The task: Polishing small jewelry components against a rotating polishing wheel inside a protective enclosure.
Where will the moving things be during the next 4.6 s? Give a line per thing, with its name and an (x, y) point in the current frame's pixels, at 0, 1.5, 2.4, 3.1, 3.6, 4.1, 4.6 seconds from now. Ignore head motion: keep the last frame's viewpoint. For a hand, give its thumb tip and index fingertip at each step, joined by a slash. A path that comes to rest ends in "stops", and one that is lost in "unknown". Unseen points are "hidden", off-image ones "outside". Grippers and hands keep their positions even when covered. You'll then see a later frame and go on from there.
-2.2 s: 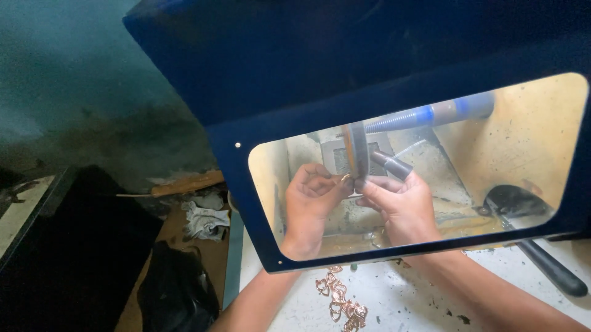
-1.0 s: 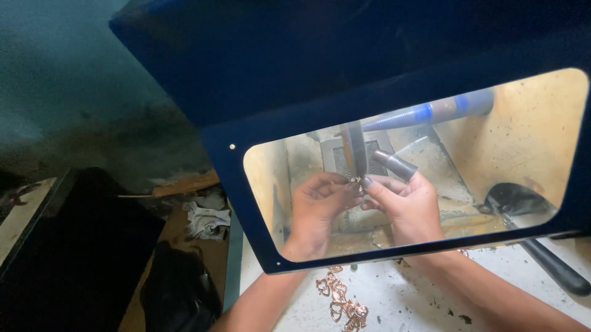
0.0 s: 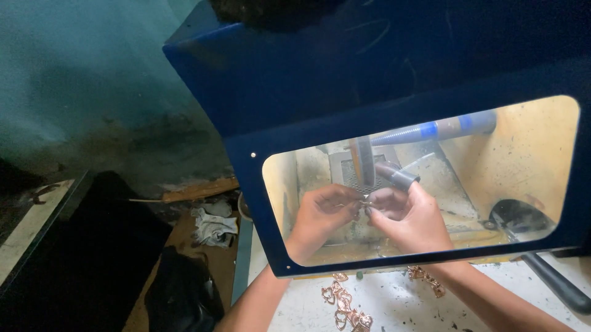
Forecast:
left hand: (360, 206)/(361, 193) (357, 197)/(357, 193) (359, 197)/(355, 181) (360, 197)/(355, 185) (361, 195)/(356, 185) (359, 202)/(351, 194) (359, 199)/(352, 196)
right hand: (369, 213)/(378, 168) (365, 205)/(360, 202) (367, 194)/(364, 205) (367, 193)/(367, 206) (364, 191)/(365, 210) (360, 198)/(361, 215) (362, 195)/(356, 206)

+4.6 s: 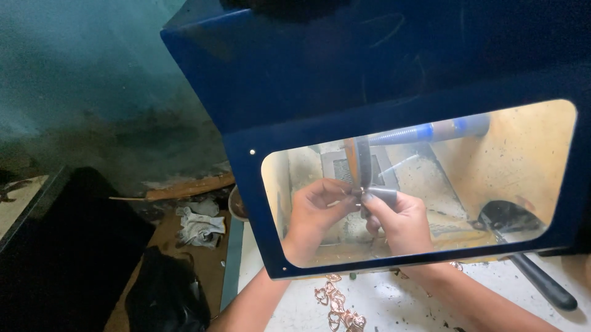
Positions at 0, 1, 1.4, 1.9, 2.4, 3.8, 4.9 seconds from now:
small rose-gold jewelry piece: (358, 196) (354, 197) (354, 208) (354, 203) (362, 207) (358, 196) (358, 193)
left hand: (357, 199)/(349, 196) (358, 202)/(347, 188) (355, 207)/(353, 193) (359, 206)/(360, 197) (357, 203)/(356, 198) (354, 194)/(344, 180) (357, 198)/(351, 188)
right hand: (359, 195)/(352, 207) (357, 198)/(355, 211) (362, 210)/(356, 216) (363, 211)/(355, 213) (348, 213)/(357, 210) (357, 188)/(357, 205) (363, 193)/(354, 212)

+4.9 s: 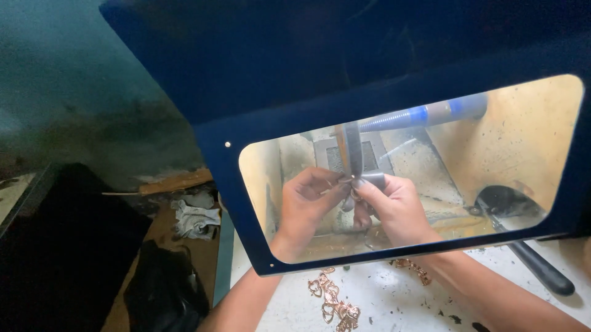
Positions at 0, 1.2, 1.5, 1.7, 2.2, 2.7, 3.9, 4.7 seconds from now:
small rose-gold jewelry piece: (348, 183) (353, 186) (353, 185) (348, 184) (343, 195) (347, 196) (346, 184) (346, 194)
left hand: (347, 187)/(341, 177) (351, 178)/(347, 175) (351, 178)/(347, 174) (345, 178)/(340, 176) (347, 200)/(335, 192) (351, 200)/(337, 194) (345, 183)/(335, 180) (343, 192)/(346, 185)
right hand: (353, 182)/(344, 202) (350, 177)/(350, 198) (349, 177)/(352, 199) (342, 177)/(347, 199) (352, 198)/(340, 203) (353, 194)/(347, 211) (346, 177)/(353, 198) (347, 201)/(347, 207)

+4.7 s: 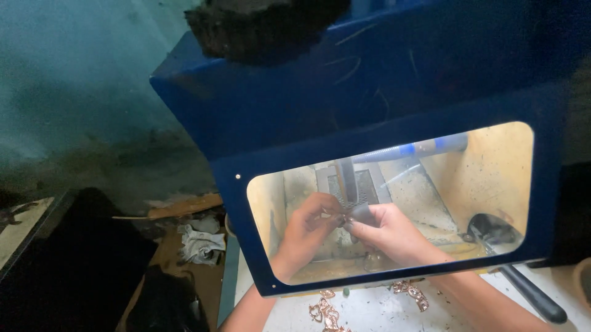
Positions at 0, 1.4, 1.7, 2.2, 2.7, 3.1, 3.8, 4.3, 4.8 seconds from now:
small rose-gold jewelry piece: (344, 219) (345, 206) (345, 213) (347, 209) (344, 217) (347, 210) (347, 208) (344, 207) (339, 204)
left hand: (340, 216)/(343, 210) (341, 210)/(329, 210) (339, 217)/(333, 209) (346, 210)/(337, 213) (338, 215)/(335, 209) (346, 211)/(337, 207) (339, 204)/(337, 197) (334, 202)/(334, 194) (331, 204)/(332, 198)
right hand: (345, 226)/(345, 232) (355, 210)/(365, 183) (348, 217)/(366, 182) (357, 206)/(365, 181) (346, 219)/(363, 180) (347, 222)/(351, 208) (355, 209)/(362, 221) (350, 204)/(360, 218) (343, 217)/(349, 233)

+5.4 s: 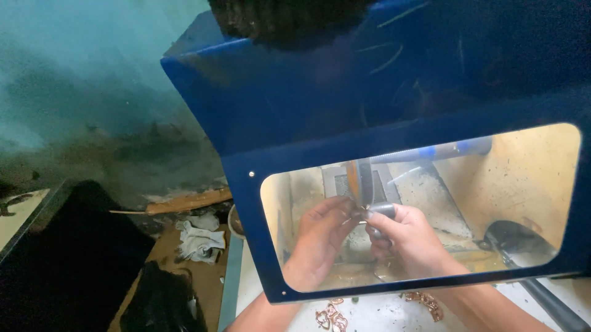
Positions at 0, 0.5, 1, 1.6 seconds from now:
right hand: (363, 215)/(376, 229) (357, 203)/(375, 222) (357, 229)/(352, 246) (360, 225)/(380, 257)

